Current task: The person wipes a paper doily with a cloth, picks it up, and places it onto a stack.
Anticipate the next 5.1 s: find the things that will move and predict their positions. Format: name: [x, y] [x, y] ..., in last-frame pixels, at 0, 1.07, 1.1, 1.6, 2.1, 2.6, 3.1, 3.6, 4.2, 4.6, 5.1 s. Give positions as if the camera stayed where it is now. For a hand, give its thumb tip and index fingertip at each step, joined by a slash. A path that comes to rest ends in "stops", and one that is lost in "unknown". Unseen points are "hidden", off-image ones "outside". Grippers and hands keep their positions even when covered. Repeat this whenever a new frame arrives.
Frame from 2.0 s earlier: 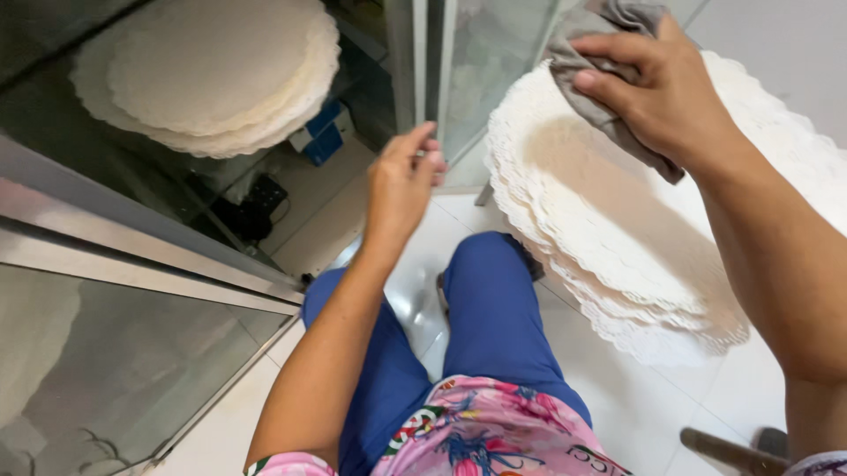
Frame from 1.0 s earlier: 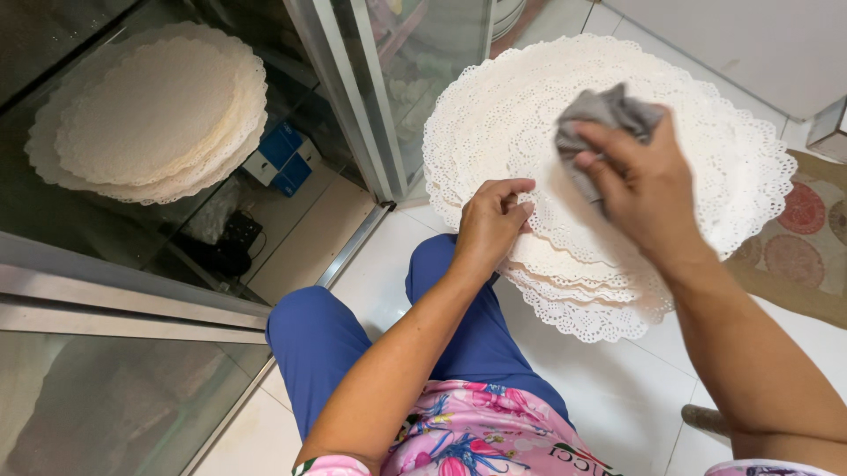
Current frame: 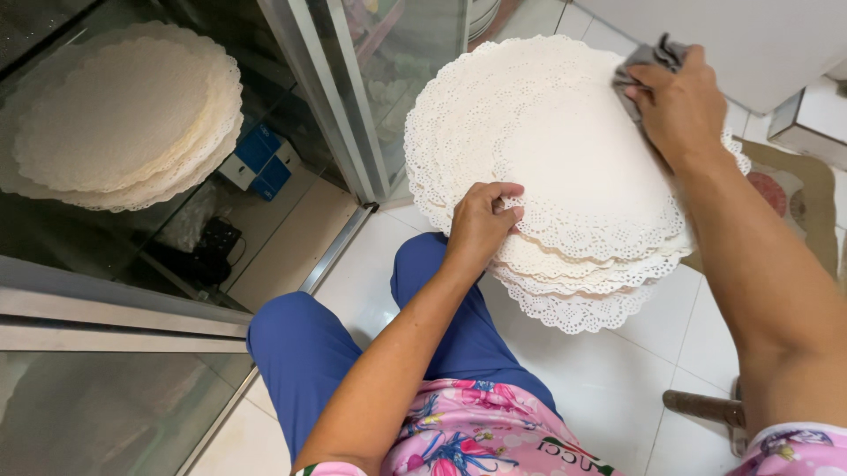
gray cloth: [646, 75] [551, 151] [557, 149] [653, 123] [621, 60] [510, 107] [641, 86] [735, 62] [551, 162] [646, 134] [722, 119]
round white paper doily: [596, 169] [579, 165] [580, 164] [583, 162] [577, 162] [574, 163] [578, 162] [581, 167] stops
left hand: [519, 210]/[523, 192] [507, 207]/[506, 188] [507, 207]/[507, 189] [512, 208]/[513, 192] [508, 210]/[510, 193] [510, 208]/[511, 191] [509, 208]/[512, 181] [506, 209]/[510, 183] [506, 211]/[506, 186] [512, 212]/[513, 187] [509, 207]/[509, 174]
right hand: [628, 86]/[629, 69] [535, 173]/[533, 152] [540, 169]/[538, 148] [638, 129]/[641, 107] [597, 87]/[597, 52] [492, 134]/[490, 116] [622, 92]/[629, 69] [743, 49]/[759, 7] [533, 185]/[536, 160] [625, 145]/[635, 120] [700, 125]/[709, 106]

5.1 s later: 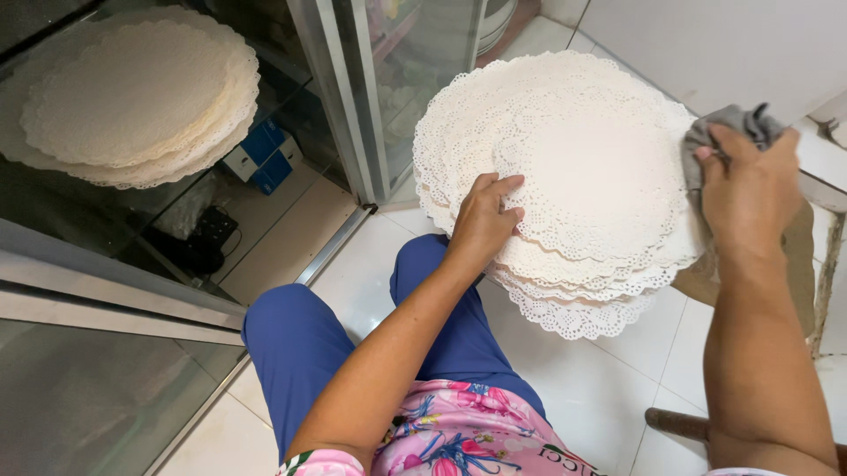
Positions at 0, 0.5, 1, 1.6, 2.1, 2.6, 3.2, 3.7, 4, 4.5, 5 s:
gray cloth: [724, 143] [666, 70] [371, 58] [210, 53] [238, 69] hidden hidden hidden [764, 301] [613, 342] [624, 280]
round white paper doily: [592, 176] [546, 117] [292, 70] [133, 76] [145, 91] stops
round white paper doily: hidden hidden hidden hidden hidden [584, 213] [569, 202] [592, 202] [591, 191] stops
large stack of white paper doilies: [562, 192] [562, 192] [562, 192] [562, 192] [562, 192] [562, 192] [580, 187] [599, 193] [589, 197] [590, 194] [588, 189]
left hand: [517, 212]/[520, 179] [483, 177]/[480, 131] [256, 151]/[233, 118] [106, 136]/[69, 111] [100, 140]/[68, 123] [390, 105]/[383, 104] [438, 125]/[442, 126] [454, 151]/[443, 140] [446, 146]/[421, 137] [451, 141]/[436, 136] [447, 145]/[449, 146]
right hand: [703, 147]/[712, 130] [635, 84]/[633, 42] [358, 65]/[346, 40] [200, 75]/[192, 59] [231, 83]/[216, 59] [733, 228]/[739, 248] [733, 222]/[741, 207] [719, 194]/[698, 170] [800, 289]/[780, 295] [614, 352]/[628, 330] [623, 283]/[635, 264]

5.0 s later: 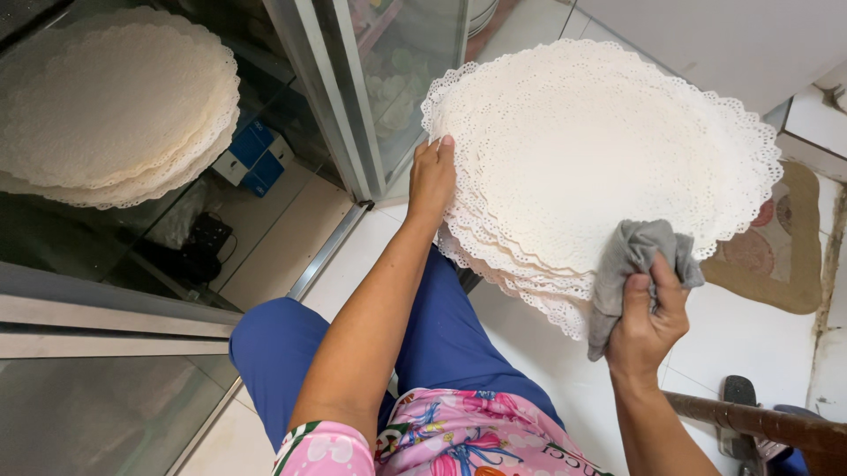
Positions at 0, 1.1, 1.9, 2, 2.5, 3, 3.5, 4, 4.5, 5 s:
gray cloth: [638, 271] [585, 131] [602, 132] [601, 131] [603, 130] [603, 131] [602, 129] [628, 129] [551, 113] [570, 100]
round white paper doily: [598, 178] [598, 178] [598, 178] [598, 178] [584, 168] [583, 170] [595, 166] [617, 163] [623, 170] [614, 165]
left hand: [445, 137]/[446, 137] [464, 167]/[469, 149] [477, 174]/[481, 152] [477, 174]/[483, 151] [497, 189]/[491, 153] [504, 188]/[480, 155] [515, 189]/[503, 146] [524, 190]/[544, 155] [531, 182]/[527, 161] [532, 184]/[533, 166]
right hand: [638, 274]/[649, 254] [575, 136]/[567, 112] [592, 135]/[589, 114] [591, 135]/[589, 114] [592, 136]/[589, 115] [591, 137]/[590, 116] [592, 134]/[590, 113] [626, 116]/[632, 92] [545, 132]/[533, 106] [547, 127]/[556, 97]

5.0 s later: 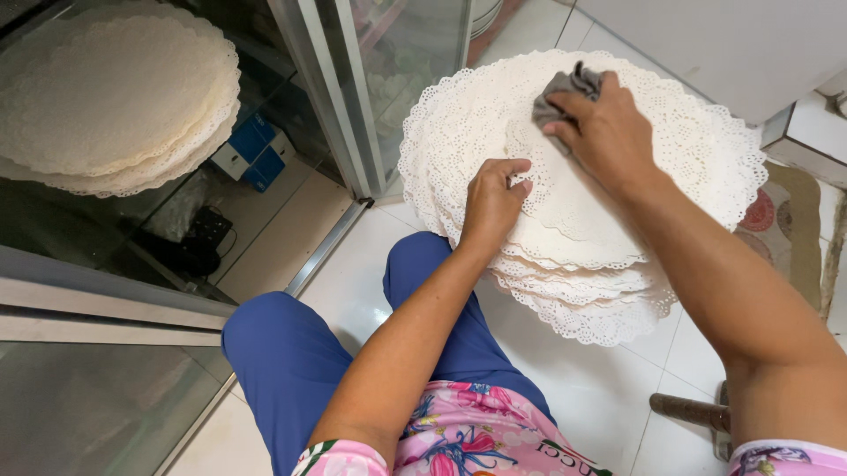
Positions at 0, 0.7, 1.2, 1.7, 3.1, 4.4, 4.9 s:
gray cloth: [565, 99] [645, 56] [550, 155] [653, 117] [566, 75] [606, 119] [670, 92]
right hand: [543, 126]/[552, 96] [615, 86]/[613, 62] [540, 170]/[535, 159] [635, 129]/[642, 109] [557, 91]/[555, 73] [591, 135]/[594, 120] [652, 103]/[656, 87]

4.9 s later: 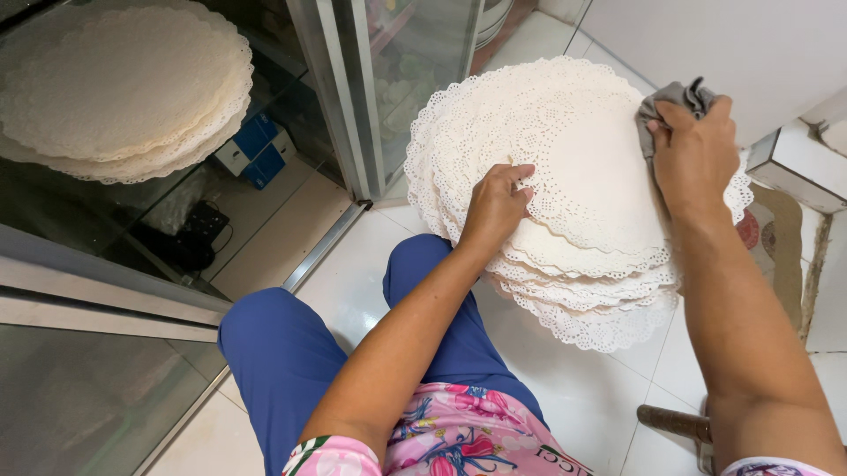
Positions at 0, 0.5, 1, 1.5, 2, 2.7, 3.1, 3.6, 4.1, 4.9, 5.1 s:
gray cloth: [672, 111] [724, 52] [499, 31] [270, 34] [178, 42] [221, 36] [446, 58] [606, 145] [598, 163] [605, 166] [604, 166]
round white paper doily: [603, 168] [609, 147] [446, 88] [178, 75] [127, 82] stops
left hand: [529, 190]/[531, 169] [527, 176]/[532, 144] [371, 154]/[362, 117] [129, 140]/[105, 114] [92, 140]/[58, 119] [111, 147]/[34, 116] [296, 141]/[278, 101] [468, 180]/[474, 155] [470, 175]/[478, 151] [487, 157]/[492, 131] [498, 159]/[500, 129]
right hand: [655, 120]/[659, 106] [701, 64]/[704, 42] [483, 51]/[478, 20] [255, 46]/[242, 24] [173, 67]/[164, 49] [219, 55]/[208, 35] [426, 32]/[427, 30] [592, 146]/[592, 120] [586, 165]/[587, 143] [592, 168]/[595, 149] [591, 168]/[595, 147]

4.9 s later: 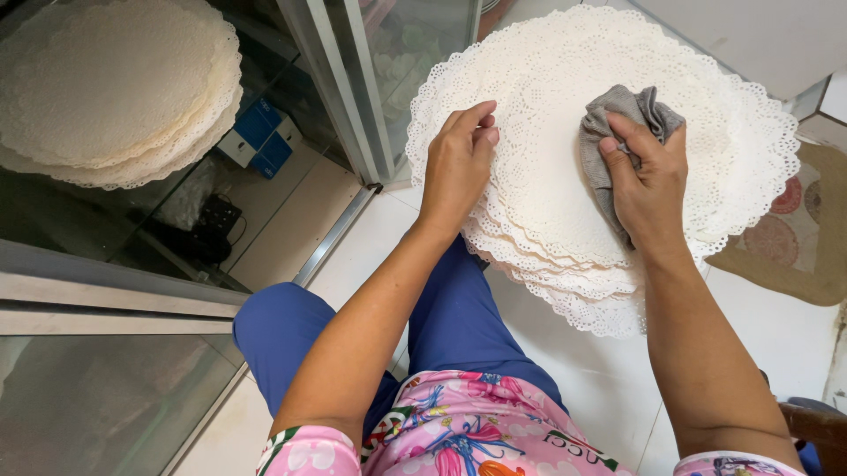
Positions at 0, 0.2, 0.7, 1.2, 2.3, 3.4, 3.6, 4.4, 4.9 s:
gray cloth: [622, 136] [621, 136] [630, 131] [541, 141] [686, 35] [590, 40] [651, 33] [548, 149] [621, 121]
round white paper doily: [589, 152] [593, 154] [605, 149] [607, 149] [614, 135] [600, 141] [598, 134] [597, 143] [597, 141]
left hand: [490, 134]/[495, 104] [502, 136]/[503, 102] [519, 161]/[524, 115] [516, 171]/[519, 148] [523, 173]/[526, 145] [523, 174]/[525, 144] [524, 174]/[524, 144] [525, 181]/[528, 159] [524, 175]/[524, 147]
right hand: [607, 139]/[610, 117] [606, 139]/[610, 115] [615, 131]/[620, 104] [528, 162]/[525, 143] [658, 48]/[671, 24] [577, 59]/[575, 34] [631, 46]/[634, 24] [534, 172]/[534, 149] [601, 144]/[608, 116]

